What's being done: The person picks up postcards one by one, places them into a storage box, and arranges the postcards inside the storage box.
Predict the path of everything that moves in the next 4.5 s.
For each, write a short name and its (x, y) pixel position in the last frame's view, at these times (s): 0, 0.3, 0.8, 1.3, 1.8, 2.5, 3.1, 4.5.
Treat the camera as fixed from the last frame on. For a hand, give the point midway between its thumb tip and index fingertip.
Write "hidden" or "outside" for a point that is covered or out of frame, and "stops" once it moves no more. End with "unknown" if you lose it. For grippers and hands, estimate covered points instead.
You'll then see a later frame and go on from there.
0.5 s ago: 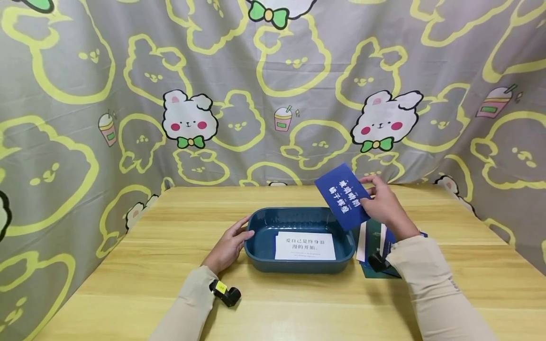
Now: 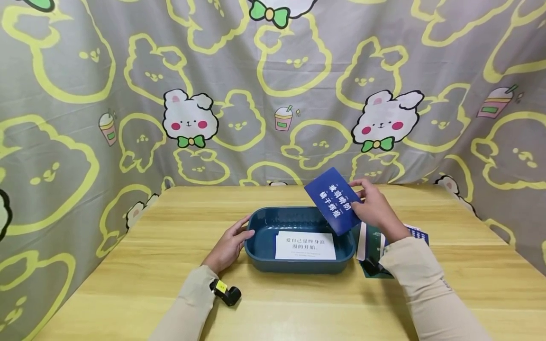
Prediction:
blue postcard with large white characters: (334, 201) (329, 205) (319, 214) (310, 228) (307, 238) (306, 238) (305, 244) (305, 244)
right hand: (352, 194) (347, 197) (334, 205) (322, 217) (316, 228) (313, 233) (314, 235) (392, 214)

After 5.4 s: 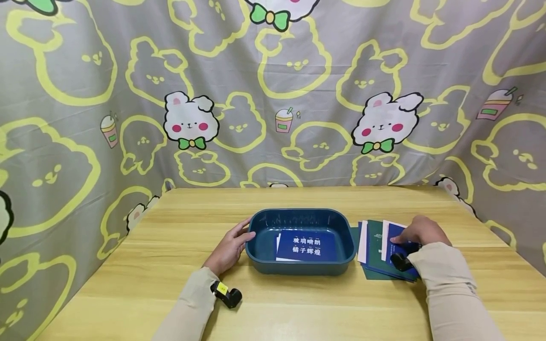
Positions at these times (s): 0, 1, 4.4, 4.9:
blue postcard with small white text: (403, 246) (404, 244) (392, 211) (388, 208)
right hand: (407, 236) (410, 236) (408, 204) (406, 198)

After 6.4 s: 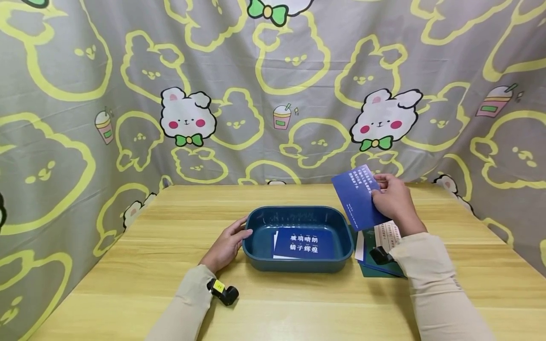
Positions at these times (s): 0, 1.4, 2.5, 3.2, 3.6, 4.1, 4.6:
blue postcard with small white text: (362, 198) (337, 206) (321, 218) (311, 228) (307, 232) (304, 238) (306, 240)
right hand: (377, 183) (349, 192) (332, 201) (318, 212) (315, 218) (311, 226) (311, 228)

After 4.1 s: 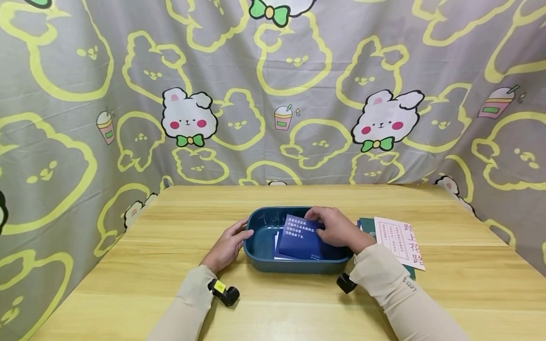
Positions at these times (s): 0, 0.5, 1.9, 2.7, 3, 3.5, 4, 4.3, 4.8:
right hand: (312, 227) (312, 229) (308, 231) (337, 197) (358, 193) (380, 200) (390, 220) (391, 226) (397, 235)

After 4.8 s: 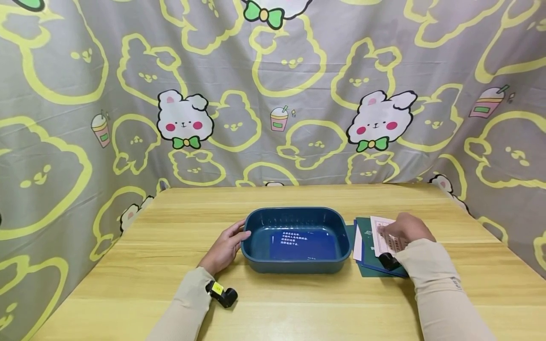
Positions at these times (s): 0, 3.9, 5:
pink postcard with red text: (390, 238) (378, 202) (364, 197)
right hand: (392, 233) (394, 193) (380, 187)

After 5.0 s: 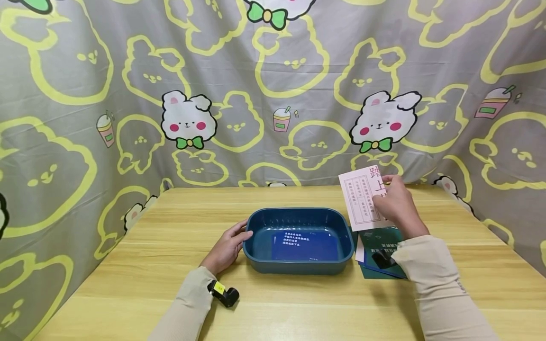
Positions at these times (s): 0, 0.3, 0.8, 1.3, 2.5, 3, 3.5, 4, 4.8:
pink postcard with red text: (365, 198) (361, 199) (355, 196) (340, 199) (318, 219) (312, 229) (309, 236) (308, 239) (306, 241)
right hand: (383, 188) (379, 187) (372, 185) (357, 188) (326, 205) (319, 215) (314, 222) (311, 230) (308, 235)

